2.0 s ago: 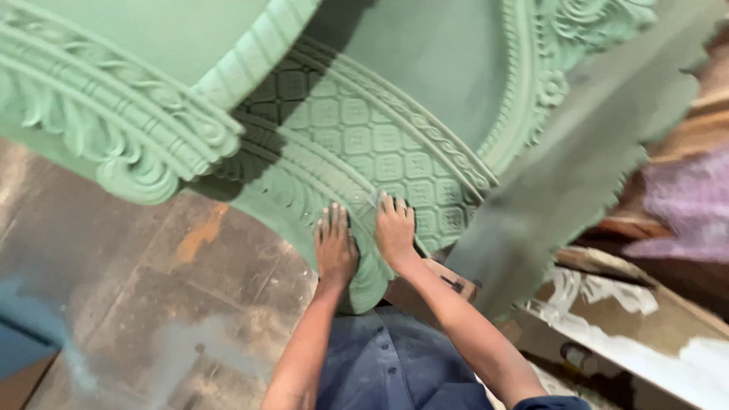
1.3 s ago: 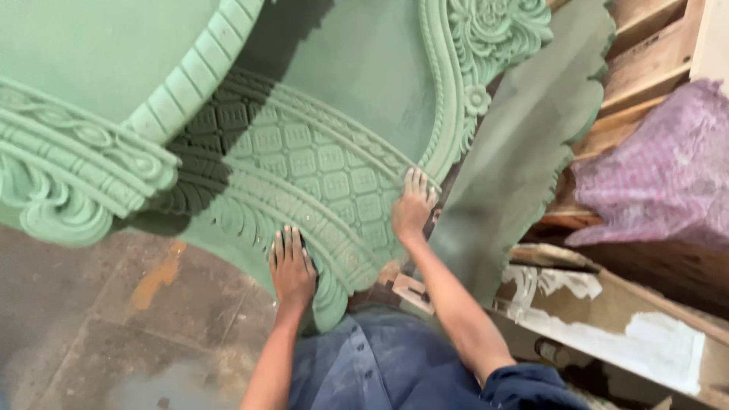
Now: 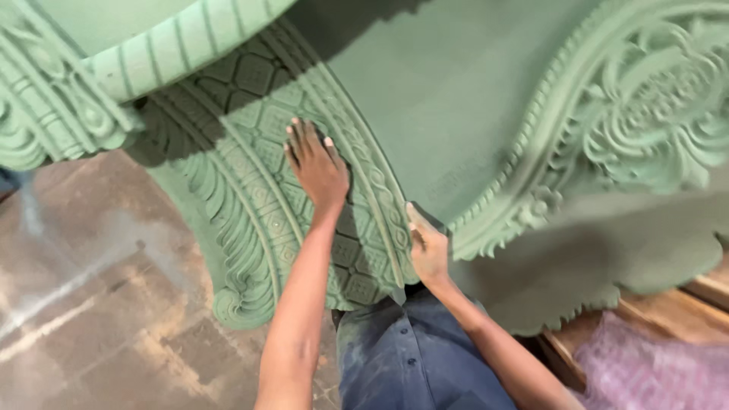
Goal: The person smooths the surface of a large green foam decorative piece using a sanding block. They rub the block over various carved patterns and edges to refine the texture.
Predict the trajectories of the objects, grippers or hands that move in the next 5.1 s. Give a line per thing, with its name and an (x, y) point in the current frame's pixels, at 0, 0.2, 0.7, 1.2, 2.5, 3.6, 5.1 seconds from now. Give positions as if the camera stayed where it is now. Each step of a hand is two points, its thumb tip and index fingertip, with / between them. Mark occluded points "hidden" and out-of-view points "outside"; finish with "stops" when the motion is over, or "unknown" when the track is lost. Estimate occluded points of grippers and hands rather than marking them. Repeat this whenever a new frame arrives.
small grey sandpaper piece: (431, 219) (372, 114) (307, 36) hidden hidden hidden (375, 331)
left hand: (329, 138)/(309, 120) (331, 144)/(312, 126) (326, 134)/(305, 114) (320, 132)/(300, 112) (318, 141)/(307, 114) (383, 197)/(398, 173) (377, 293)/(374, 288)
right hand: (414, 224)/(409, 201) (375, 138)/(368, 119) (320, 57)/(315, 47) (292, 44)/(291, 30) (355, 171)/(374, 135) (375, 241)/(408, 228) (370, 334)/(379, 306)

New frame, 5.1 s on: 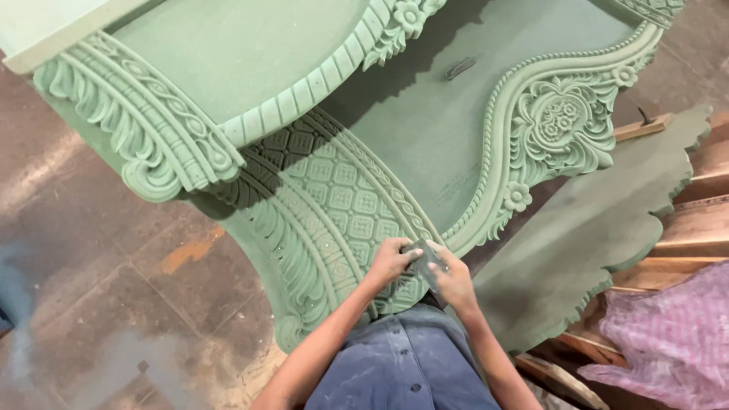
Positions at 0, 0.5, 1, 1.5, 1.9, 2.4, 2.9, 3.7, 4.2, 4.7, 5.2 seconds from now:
small grey sandpaper piece: (429, 262) (439, 270) (455, 244) (446, 221) (404, 155) (351, 104) (349, 107) (347, 112) (344, 115) (346, 117) (428, 206)
dark sanding block: (406, 249) (416, 258) (408, 223) (392, 188) (373, 168) hidden hidden hidden hidden hidden (366, 167)
left hand: (420, 250)/(415, 253) (428, 260)/(429, 253) (414, 219)/(407, 212) (397, 190)/(389, 178) (376, 169)/(365, 156) (373, 167)/(360, 152) (371, 170)/(358, 152) (366, 168)/(352, 151) (362, 163)/(351, 150) (361, 167)/(348, 149) (370, 171)/(363, 154)
right hand: (427, 265)/(428, 242) (436, 272)/(437, 262) (455, 258)/(453, 243) (449, 238)/(445, 219) (414, 177)/(406, 160) (365, 122)/(354, 108) (338, 109)/(333, 99) (349, 125)/(343, 115) (346, 124)/(340, 115) (350, 128)/(342, 118) (422, 212)/(417, 200)

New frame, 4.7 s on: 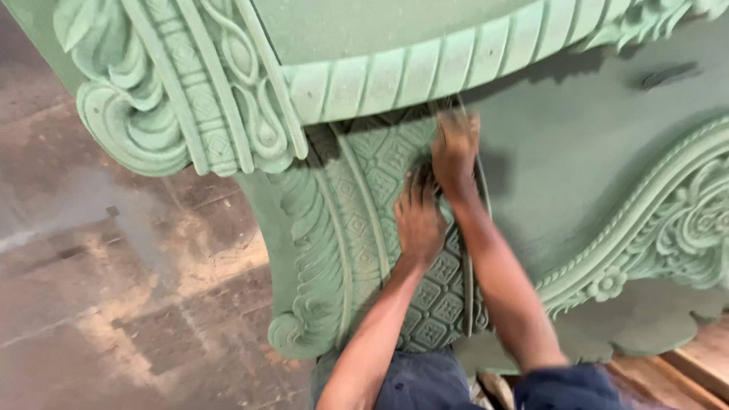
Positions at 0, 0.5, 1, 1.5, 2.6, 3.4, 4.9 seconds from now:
small grey sandpaper piece: (445, 108) (491, 295) (492, 319) (496, 377) hidden hidden hidden
dark sanding block: hidden (440, 209) (469, 240) (467, 242) (468, 241) (460, 208) (437, 149)
left hand: (432, 201)/(427, 170) (442, 215)/(445, 191) (468, 241)/(484, 225) (467, 242)/(482, 232) (462, 238)/(484, 227) (456, 206)/(465, 193) (446, 162)/(436, 129)
right hand: (443, 126)/(438, 109) (479, 295)/(481, 282) (476, 319)/(487, 301) (486, 380)/(493, 368) (463, 306)/(502, 297) (458, 228)/(496, 217) (453, 179)/(488, 150)

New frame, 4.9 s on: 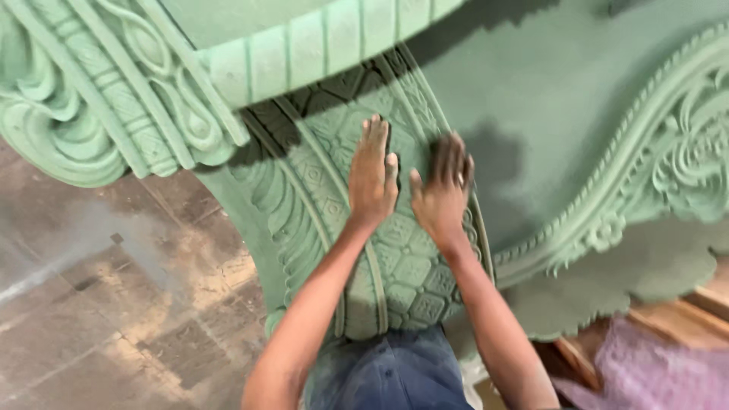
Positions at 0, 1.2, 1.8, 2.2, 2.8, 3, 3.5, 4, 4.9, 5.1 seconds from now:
left hand: (395, 156)/(384, 124) (396, 157)/(388, 132) (394, 150)/(382, 125) (390, 145)/(375, 119) (388, 142)/(372, 116) (390, 144)/(375, 118) (390, 139)/(373, 113) (389, 138)/(374, 112) (390, 141)/(380, 115) (389, 144)/(379, 117)
right hand: (411, 170)/(441, 136) (363, 60)/(370, 38) (367, 89)/(373, 44) (361, 74)/(364, 32) (348, 56)/(349, 16) (362, 71)/(363, 34) (412, 153)/(421, 113) (429, 216)/(448, 179) (436, 281)/(462, 250) (436, 273)/(462, 245)

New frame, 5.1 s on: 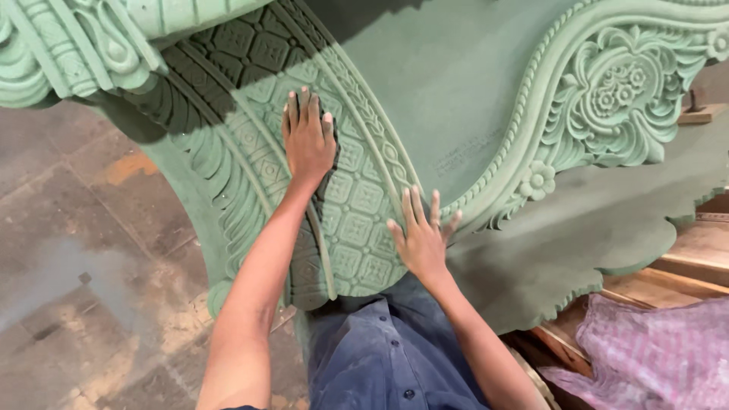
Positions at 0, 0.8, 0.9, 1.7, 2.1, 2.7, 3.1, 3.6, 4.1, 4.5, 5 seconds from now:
small grey sandpaper piece: hidden (434, 249) (432, 249) (436, 242) hidden hidden hidden hidden (419, 226) (420, 240) (426, 239)
right hand: (389, 231)/(408, 199) (422, 256)/(432, 244) (425, 253)/(432, 245) (427, 246)/(427, 236) (421, 240)/(422, 227) (424, 235)/(426, 229) (429, 237)/(431, 234) (413, 233)/(417, 231) (408, 228)/(421, 232) (406, 229)/(417, 238) (415, 241)/(423, 240)

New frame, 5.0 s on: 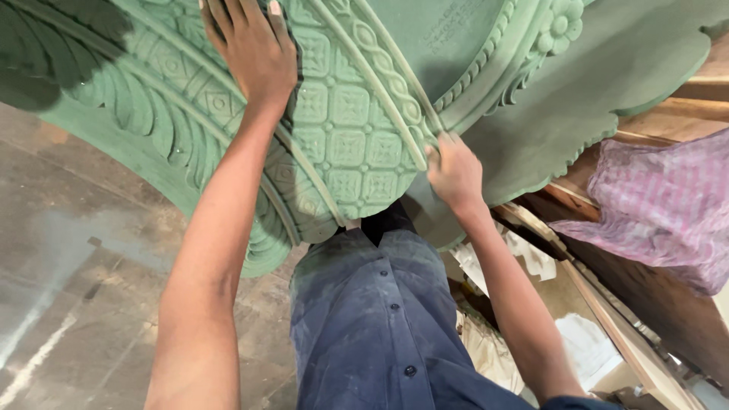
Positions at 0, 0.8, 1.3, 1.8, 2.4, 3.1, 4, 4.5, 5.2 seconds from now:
small grey sandpaper piece: (439, 143) (453, 158) (473, 156) (466, 164) (463, 166) (447, 126) (440, 141) (429, 120) (467, 21)
dark sanding block: hidden hidden (274, 17) hidden hidden hidden (252, 88) (401, 145) (429, 95)
left hand: (270, 9)/outside (270, 9)/outside (278, 7)/outside (275, 4)/outside (276, 5)/outside (283, 6)/outside (261, 83)/(229, 65) (410, 133)/(400, 124) (438, 102)/(420, 86)
right hand: (426, 150)/(436, 145) (450, 163)/(457, 170) (468, 155)/(469, 158) (455, 166)/(455, 155) (424, 159)/(441, 135) (399, 134)/(418, 105) (434, 135)/(432, 132) (439, 113)/(434, 109) (464, 30)/(461, 25)

